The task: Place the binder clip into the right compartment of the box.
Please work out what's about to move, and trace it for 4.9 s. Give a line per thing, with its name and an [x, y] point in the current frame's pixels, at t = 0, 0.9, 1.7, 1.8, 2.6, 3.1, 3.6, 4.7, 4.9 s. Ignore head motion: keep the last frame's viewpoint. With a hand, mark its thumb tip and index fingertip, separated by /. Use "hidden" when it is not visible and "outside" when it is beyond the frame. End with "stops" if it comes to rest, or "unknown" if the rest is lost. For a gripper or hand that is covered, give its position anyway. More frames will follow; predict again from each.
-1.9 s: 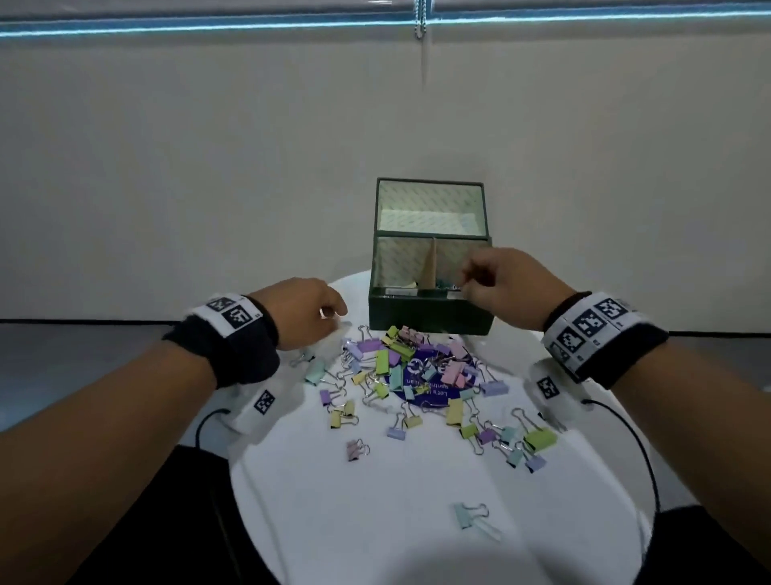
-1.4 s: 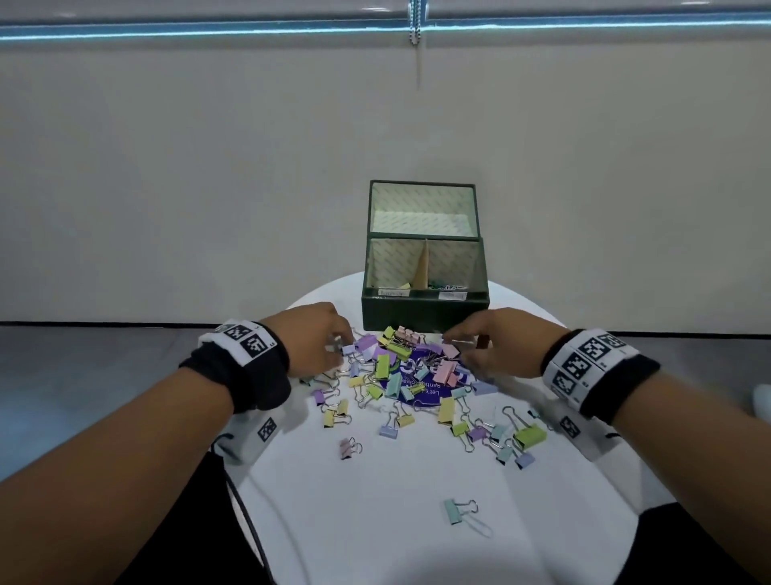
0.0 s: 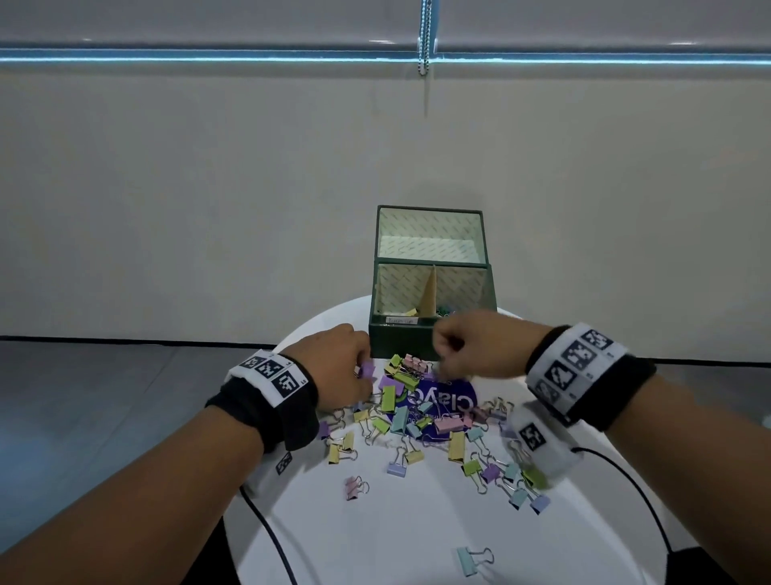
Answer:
purple binder clip: [365, 369] [387, 279] hidden hidden hidden hidden hidden hidden hidden
pale yellow binder clip: hidden hidden hidden hidden hidden [403, 387] [403, 358] hidden hidden
left hand: [375, 379]/[367, 368] [395, 280]/[385, 282] [401, 300]/[398, 308] [400, 304]/[394, 313] [406, 386]/[409, 374] [402, 399]/[414, 369] [410, 373]/[407, 351] [382, 287]/[385, 278] [334, 382]/[353, 363]
right hand: [438, 370]/[449, 364] [512, 389]/[502, 390] [493, 401]/[502, 406] [491, 403]/[498, 400] [519, 369]/[522, 376] [491, 406]/[515, 404] [505, 371]/[507, 385] [430, 334]/[426, 336] [455, 386]/[434, 375]

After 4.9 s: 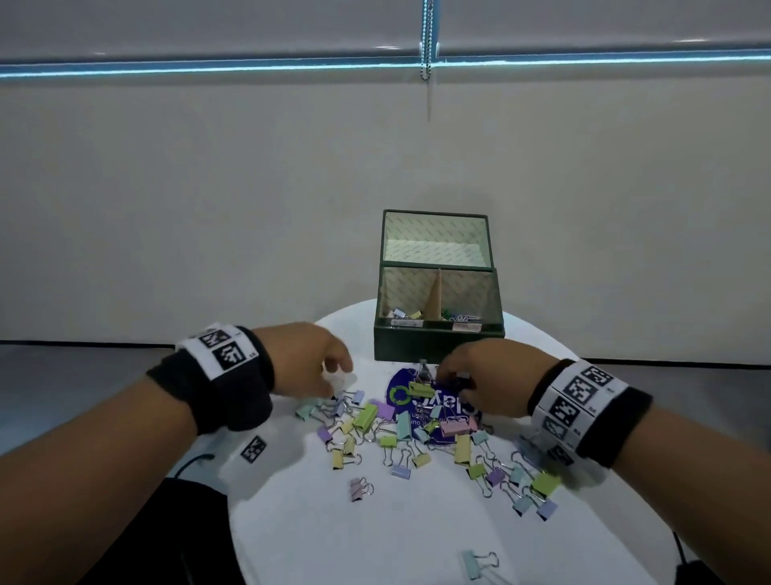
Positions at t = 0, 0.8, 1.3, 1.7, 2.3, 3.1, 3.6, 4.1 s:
small mint binder clip: [304, 411] [304, 411] [337, 368] [363, 335] [399, 287] hidden hidden hidden
left hand: [338, 387]/[356, 367] [272, 347]/[288, 351] [296, 405]/[286, 406] [336, 332]/[322, 333] [390, 277]/[397, 263] [339, 402]/[357, 395] [332, 382]/[343, 379] [322, 368]/[326, 364]
right hand: [459, 391]/[437, 379] [426, 349]/[421, 352] [358, 391]/[366, 385] [363, 393]/[360, 380] [383, 399]/[385, 390] [414, 368]/[402, 363] [342, 432]/[334, 431] [341, 453]/[316, 457]

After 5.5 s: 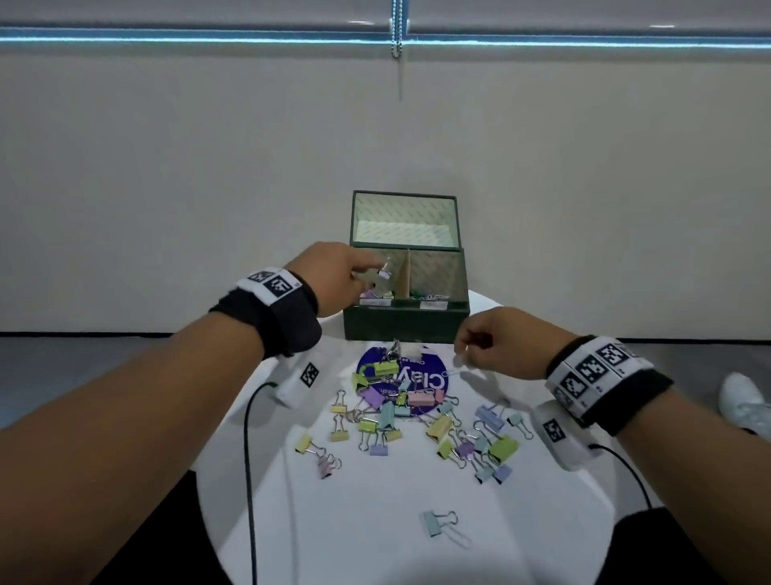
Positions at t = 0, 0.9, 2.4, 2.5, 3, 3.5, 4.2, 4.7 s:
large mint binder clip: [387, 415] [387, 415] [342, 439] [338, 445] [362, 423] stops
small pink binder clip: [326, 466] [326, 466] [326, 466] [326, 466] [331, 482] [318, 487] stops
left hand: [367, 278]/[388, 259] [306, 358]/[314, 344] [326, 391]/[358, 402] [341, 400]/[367, 407] [351, 466]/[349, 444] [353, 334]/[366, 351] [399, 295]/[414, 287] [371, 388]/[371, 363]
right hand: [464, 353]/[458, 357] [466, 381]/[469, 389] [463, 392]/[434, 393] [458, 384]/[433, 388] [446, 385]/[444, 384] [459, 362]/[466, 365] [468, 302]/[468, 308] [488, 388]/[478, 389]

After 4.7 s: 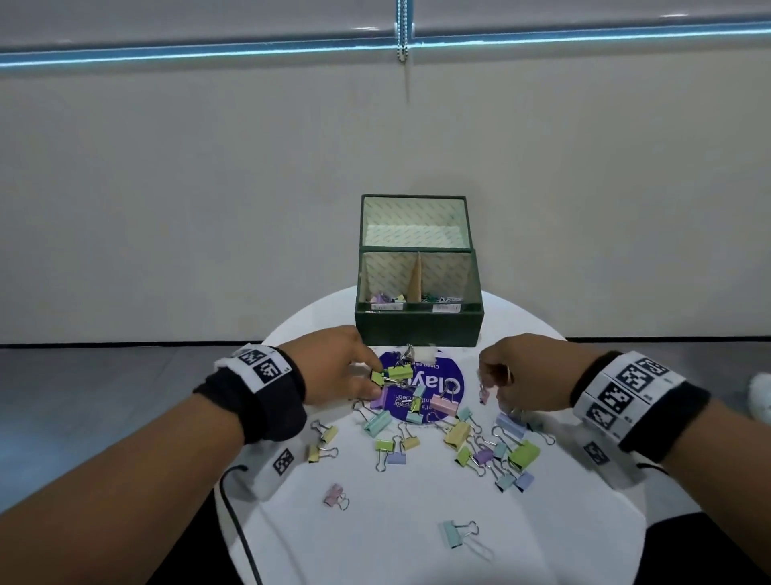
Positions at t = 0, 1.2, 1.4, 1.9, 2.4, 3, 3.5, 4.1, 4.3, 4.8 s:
lime green binder clip: [378, 378] [342, 376] [341, 330] [392, 280] hidden hidden hidden hidden hidden hidden
large mint binder clip: [378, 423] [378, 423] [378, 423] [378, 423] [378, 423] [378, 423] [373, 439] [373, 403] [374, 374] [411, 267]
small yellow-green binder clip: hidden [418, 415] [418, 415] [418, 415] [418, 415] [418, 415] [411, 330] hidden hidden hidden
left hand: [386, 392]/[385, 367] [332, 386]/[343, 368] [339, 347]/[342, 328] [388, 275]/[387, 246] [378, 406]/[386, 376] [372, 385]/[384, 379] [371, 460]/[389, 417] [379, 417]/[382, 381] [383, 387]/[378, 355] [414, 280]/[406, 256]
right hand: [506, 390]/[495, 392] [409, 368]/[416, 367] [405, 283]/[409, 283] [467, 311]/[470, 311] [542, 431]/[544, 424] [429, 413]/[428, 408] [408, 339]/[408, 331] [407, 272]/[381, 249] [464, 315]/[450, 320] [521, 408]/[490, 396]

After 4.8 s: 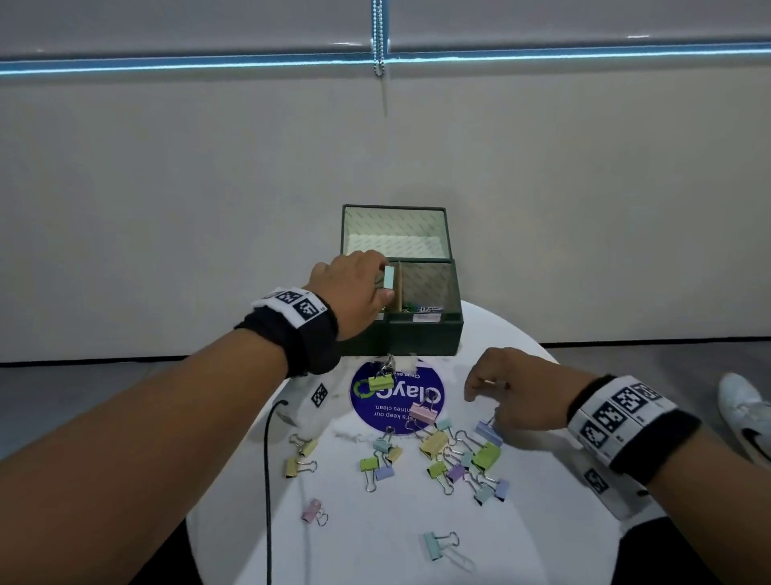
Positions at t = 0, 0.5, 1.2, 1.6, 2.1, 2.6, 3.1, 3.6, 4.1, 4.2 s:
large lime green binder clip: [381, 382] [381, 382] [381, 382] [381, 382] [381, 382] [380, 403] [365, 281] [363, 306] stops
pink binder clip: hidden hidden [377, 354] [357, 292] [380, 305] stops
small yellow binder clip: [307, 448] [307, 448] [307, 448] [307, 448] [307, 448] [303, 450] [281, 415] hidden hidden hidden
small mint binder clip: [382, 445] [382, 445] [382, 445] [382, 445] [382, 445] [382, 445] [382, 445] [382, 445] [400, 430] hidden
left hand: [392, 291]/[383, 267] [394, 368]/[400, 344] [366, 365]/[392, 353] [348, 303]/[364, 287] [338, 339]/[347, 330] [298, 451]/[320, 438] [275, 421]/[309, 409] [292, 480]/[323, 453] [318, 448]/[314, 447] [321, 420]/[318, 427]
right hand: [499, 417]/[469, 406] [468, 420]/[449, 408] [461, 397]/[445, 397] [459, 376]/[451, 387] [467, 370]/[441, 378] [388, 418]/[378, 412] [376, 275]/[371, 276] [350, 394]/[334, 396] [399, 446]/[392, 438] [399, 436]/[397, 423]

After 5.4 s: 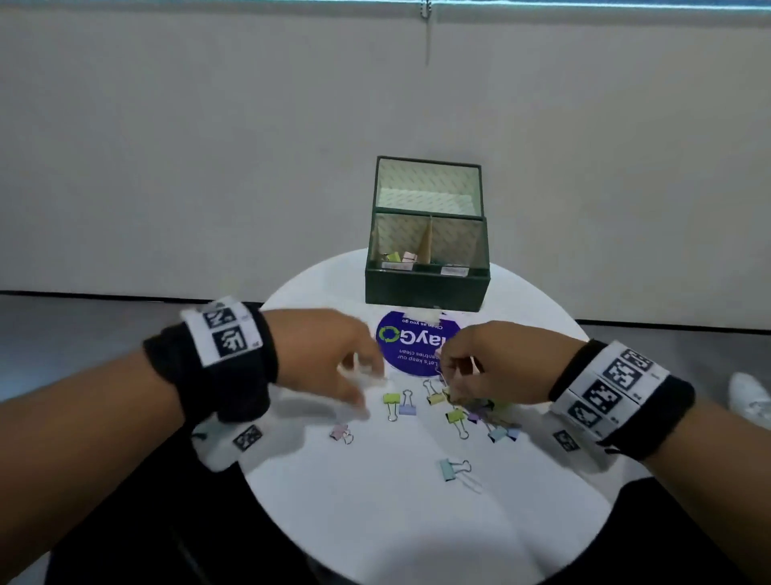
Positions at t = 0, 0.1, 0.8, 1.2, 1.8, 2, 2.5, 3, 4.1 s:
small lavender binder clip: [407, 409] [407, 409] [407, 409] [407, 409] [404, 396] [408, 392] [399, 226] hidden hidden
left hand: [371, 408]/[384, 376] [355, 458]/[372, 419] [367, 352]/[392, 361] [389, 416]/[397, 397] [401, 242]/[405, 220] [384, 247]/[392, 209] [375, 330]/[375, 330] [417, 407]/[442, 383] [440, 400]/[453, 420]
right hand: [449, 386]/[454, 383] [448, 398]/[443, 386] [434, 374]/[440, 363] [415, 422]/[404, 400] [408, 394]/[405, 393] [414, 385]/[406, 390] [398, 218]/[398, 225] [465, 346]/[468, 349] [498, 355]/[503, 365]

